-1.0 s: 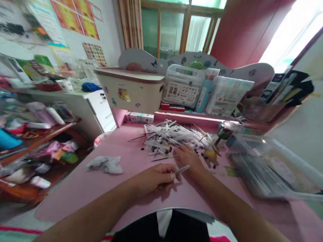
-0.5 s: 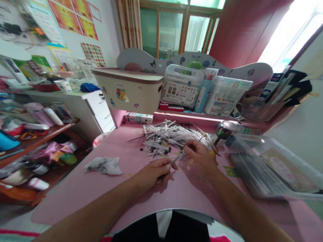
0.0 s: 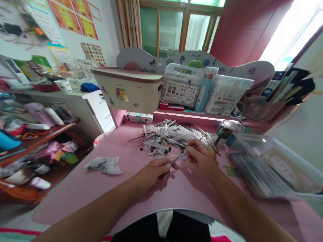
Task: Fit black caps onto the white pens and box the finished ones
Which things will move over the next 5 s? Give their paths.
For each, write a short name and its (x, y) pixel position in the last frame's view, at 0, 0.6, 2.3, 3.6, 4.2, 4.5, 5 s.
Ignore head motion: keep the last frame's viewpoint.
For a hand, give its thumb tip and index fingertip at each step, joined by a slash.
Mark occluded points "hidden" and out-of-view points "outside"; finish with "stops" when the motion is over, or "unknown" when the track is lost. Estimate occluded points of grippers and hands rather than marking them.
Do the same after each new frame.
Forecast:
white pen: (175, 161) (175, 161) (271, 137) hidden hidden hidden hidden
white pen: hidden hidden hidden hidden hidden (150, 148) (143, 145)
left hand: (173, 165)/(177, 168) (174, 166)/(177, 169) (171, 162)/(169, 154) (172, 185)/(176, 186) (174, 179)/(175, 180) (162, 149)/(160, 147) (147, 142)/(150, 149)
right hand: (185, 148)/(188, 148) (180, 154)/(180, 159) (264, 130)/(262, 112) (178, 151)/(175, 154) (173, 147)/(172, 148) (169, 155)/(168, 157) (173, 153)/(170, 155)

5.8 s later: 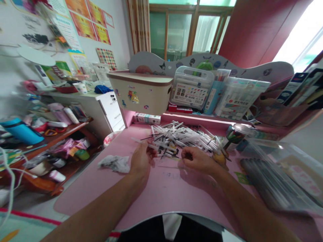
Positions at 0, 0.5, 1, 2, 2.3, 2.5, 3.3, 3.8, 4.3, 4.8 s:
white pen: (146, 144) (147, 144) (150, 144) (159, 147) (156, 147) (154, 147) (161, 150) stops
left hand: (148, 141)/(151, 144) (151, 141)/(154, 144) (155, 141)/(155, 144) (158, 145)/(160, 145) (159, 146)/(162, 146) (160, 147)/(161, 146) (164, 149)/(165, 148) stops
right hand: (186, 163)/(184, 162) (185, 164)/(184, 162) (186, 163)/(184, 161) (176, 156)/(173, 157) (176, 157)/(173, 157) (178, 156)/(174, 156) (175, 155)/(176, 154) (177, 148)/(177, 159) (176, 151)/(176, 155) (175, 155)/(176, 154)

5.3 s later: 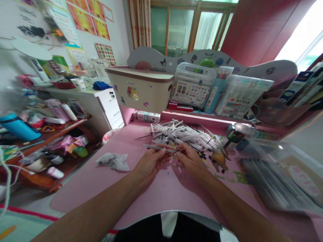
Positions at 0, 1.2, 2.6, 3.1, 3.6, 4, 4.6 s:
white pen: (160, 148) (149, 140) (177, 154) (177, 155) (177, 156) (178, 155) (173, 151)
left hand: (167, 150)/(168, 148) (156, 143)/(156, 141) (177, 158)/(179, 159) (176, 160)/(181, 163) (176, 161)/(183, 161) (176, 160)/(182, 159) (172, 155)/(173, 154)
right hand: (175, 154)/(177, 154) (166, 158)/(163, 156) (188, 141)/(187, 143) (183, 145)/(184, 151) (181, 147)/(184, 152) (182, 146)/(185, 152) (178, 155)/(176, 158)

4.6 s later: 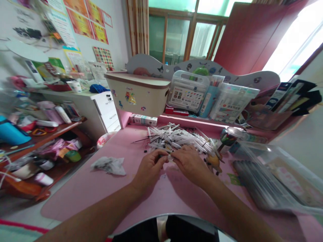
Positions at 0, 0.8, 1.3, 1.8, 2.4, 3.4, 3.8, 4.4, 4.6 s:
white pen: (169, 155) (287, 159) hidden hidden hidden hidden hidden hidden hidden
left hand: (168, 158)/(169, 157) (170, 158)/(167, 151) (170, 158)/(168, 152) (169, 157)/(166, 152) (156, 147)/(156, 148) (145, 141)/(147, 143) (146, 140)/(150, 143) (150, 143)/(155, 146) (151, 144)/(156, 145)
right hand: (174, 159)/(172, 161) (283, 156)/(273, 137) unknown

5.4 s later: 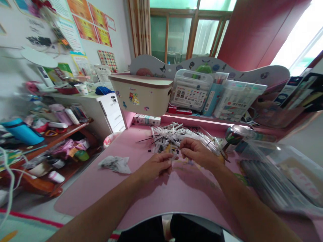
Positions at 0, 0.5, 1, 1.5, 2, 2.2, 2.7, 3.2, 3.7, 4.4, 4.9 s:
white pen: (169, 157) (171, 158) (171, 159) (164, 135) (159, 157) (157, 166) (169, 156) (170, 156) (171, 157) stops
left hand: (173, 162)/(176, 157) (174, 164)/(176, 156) (176, 167)/(180, 159) (166, 148)/(165, 141) (164, 147)/(163, 138) (167, 149)/(166, 141) (172, 159)/(172, 155) (172, 161)/(175, 156) (171, 163)/(177, 159) stops
right hand: (182, 152)/(181, 150) (186, 155)/(180, 157) (179, 156)/(176, 157) (194, 138)/(193, 128) (182, 148)/(179, 149) (178, 155)/(176, 153) (180, 152)/(176, 151) (179, 155)/(174, 153) (178, 156)/(175, 157) (176, 153)/(179, 161) (176, 154)/(178, 160)

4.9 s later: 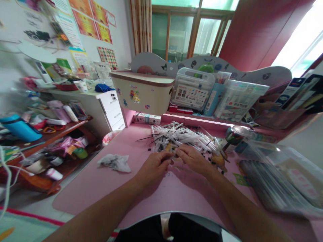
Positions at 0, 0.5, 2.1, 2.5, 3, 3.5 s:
white pen: (172, 158) (171, 157) (157, 146) stops
left hand: (171, 163)/(178, 159) (171, 160)/(177, 165) (157, 143)/(156, 144) (158, 142)/(155, 143) (158, 142)/(157, 144) (161, 144)/(158, 145)
right hand: (177, 153)/(178, 159) (177, 152)/(181, 158) (180, 153)/(178, 155) (177, 152)/(174, 155) stops

